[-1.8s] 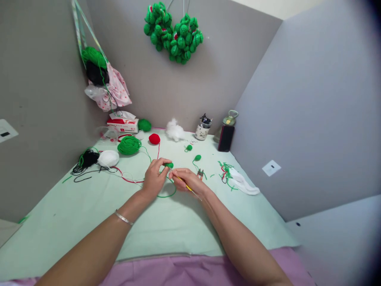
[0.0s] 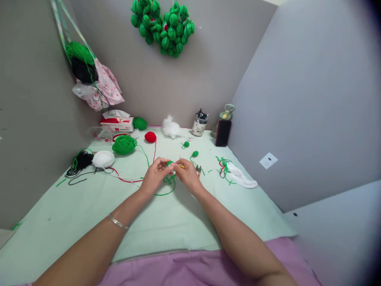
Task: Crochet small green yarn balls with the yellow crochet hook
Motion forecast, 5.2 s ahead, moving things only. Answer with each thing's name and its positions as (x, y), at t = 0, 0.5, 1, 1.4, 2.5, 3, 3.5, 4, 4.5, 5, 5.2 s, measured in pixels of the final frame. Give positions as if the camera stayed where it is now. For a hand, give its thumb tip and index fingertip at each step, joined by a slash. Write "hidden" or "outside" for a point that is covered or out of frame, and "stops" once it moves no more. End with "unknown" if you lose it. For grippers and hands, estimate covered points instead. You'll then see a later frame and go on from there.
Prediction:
small green crocheted ball: (170, 164) (162, 161) (166, 163) (168, 164) (168, 163) (171, 164) (165, 163) (166, 163) (168, 166) (166, 162) (167, 162)
yellow crochet hook: (182, 166) (177, 172) (179, 181) (182, 179) (179, 167) (181, 169) (175, 180) (179, 176) (187, 165) (195, 156) (193, 155)
left hand: (175, 166)/(171, 163) (164, 158)/(164, 155) (168, 161)/(167, 162) (170, 166)/(167, 163) (169, 162)/(168, 161) (174, 165)/(171, 163) (167, 161)/(166, 161) (169, 161)/(167, 161) (168, 163)/(169, 159) stops
right hand: (170, 162)/(176, 169) (175, 159)/(174, 168) (169, 168)/(167, 177) (171, 167)/(170, 174) (169, 164)/(175, 169) (171, 167)/(176, 172) (169, 170)/(168, 179) (171, 167)/(168, 174) (158, 177)/(159, 184) (193, 152)/(191, 159) (185, 154)/(183, 160)

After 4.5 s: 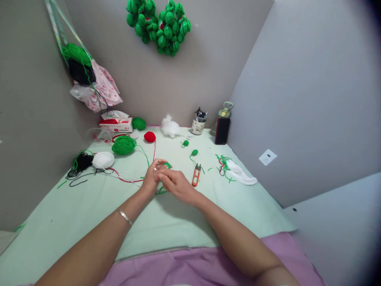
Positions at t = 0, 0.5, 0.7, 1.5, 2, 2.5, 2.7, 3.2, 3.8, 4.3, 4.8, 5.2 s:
yellow crochet hook: (187, 164) (194, 155) (192, 154) (180, 166) hidden hidden hidden hidden hidden (186, 166) hidden hidden
right hand: (157, 176)/(159, 183) (192, 151)/(190, 158) (184, 153)/(183, 159) (169, 165)/(174, 171) (170, 167)/(173, 174) (173, 164)/(175, 172) (169, 171)/(168, 179) (168, 170)/(172, 173) (170, 171)/(171, 177) (176, 162)/(174, 164) (167, 163)/(169, 176) (168, 163)/(172, 174)

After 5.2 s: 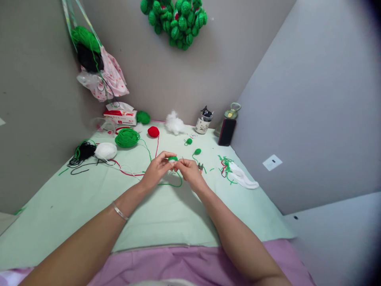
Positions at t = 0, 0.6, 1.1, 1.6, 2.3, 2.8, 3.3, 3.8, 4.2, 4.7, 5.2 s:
left hand: (177, 163)/(176, 157) (171, 158)/(171, 154) (169, 156)/(169, 155) (171, 159)/(166, 154) (177, 164)/(175, 158) (177, 161)/(177, 157) (177, 163)/(174, 160) (176, 164)/(170, 162) stops
right hand: (173, 159)/(175, 171) (169, 170)/(165, 173) (190, 152)/(189, 146) (173, 163)/(174, 169) (173, 158)/(174, 171) (173, 160)/(176, 172) (173, 160)/(177, 169) (174, 170)/(177, 172) (174, 163)/(181, 170) (175, 170)/(175, 172) (175, 165)/(180, 170)

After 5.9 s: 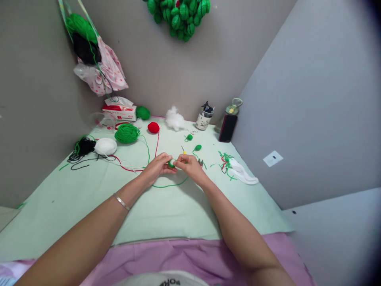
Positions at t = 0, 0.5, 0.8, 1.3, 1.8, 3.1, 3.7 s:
small green crocheted ball: (170, 165) (172, 160) (177, 162) (180, 169) (173, 168) (173, 168) (147, 151)
left hand: (174, 156)/(177, 155) (177, 160)/(173, 160) (182, 169)/(182, 157) (180, 174)/(183, 169) (174, 172)/(177, 169) (175, 171)/(176, 167) (146, 149)/(148, 148)
right hand: (173, 162)/(179, 167) (174, 163)/(179, 167) (180, 160)/(186, 163) (181, 162)/(189, 167) (175, 159)/(182, 167) unknown

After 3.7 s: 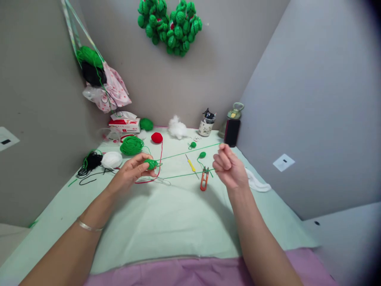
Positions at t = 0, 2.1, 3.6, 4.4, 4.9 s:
small green crocheted ball: (151, 164) (166, 170) (163, 166) (167, 173) (170, 176)
yellow crochet hook: (192, 165) hidden (212, 113) (201, 165) (202, 167)
left hand: (149, 163)/(151, 161) (169, 172)/(167, 167) (164, 167)/(162, 162) (168, 175)/(168, 170) (172, 179)/(171, 173)

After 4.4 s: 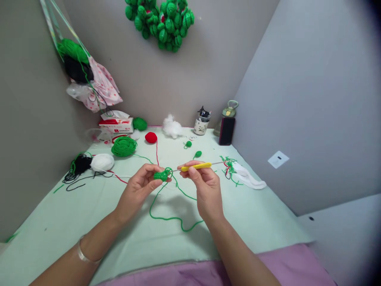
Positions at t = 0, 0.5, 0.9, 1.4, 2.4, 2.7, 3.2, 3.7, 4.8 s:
small green crocheted ball: (161, 176) (163, 179) (170, 186) (169, 185) (192, 200) (203, 201) (183, 206) (184, 198) (184, 202)
yellow crochet hook: (196, 167) (197, 169) (203, 167) (198, 180) (210, 193) (219, 194) (203, 203) (206, 200) (213, 217)
left hand: (161, 178)/(162, 173) (165, 182)/(164, 176) (172, 190)/(171, 184) (171, 186)/(170, 181) (184, 193)/(184, 196) (142, 173)/(138, 192) (105, 171)/(129, 183) (187, 202)/(181, 177) (185, 206)/(176, 174)
right hand: (190, 166)/(186, 166) (191, 168)/(186, 168) (197, 166)/(192, 165) (187, 179)/(184, 179) (195, 192)/(195, 191) (202, 192)/(203, 192) (184, 200)/(184, 199) (188, 193)/(188, 191) (193, 200)/(192, 192)

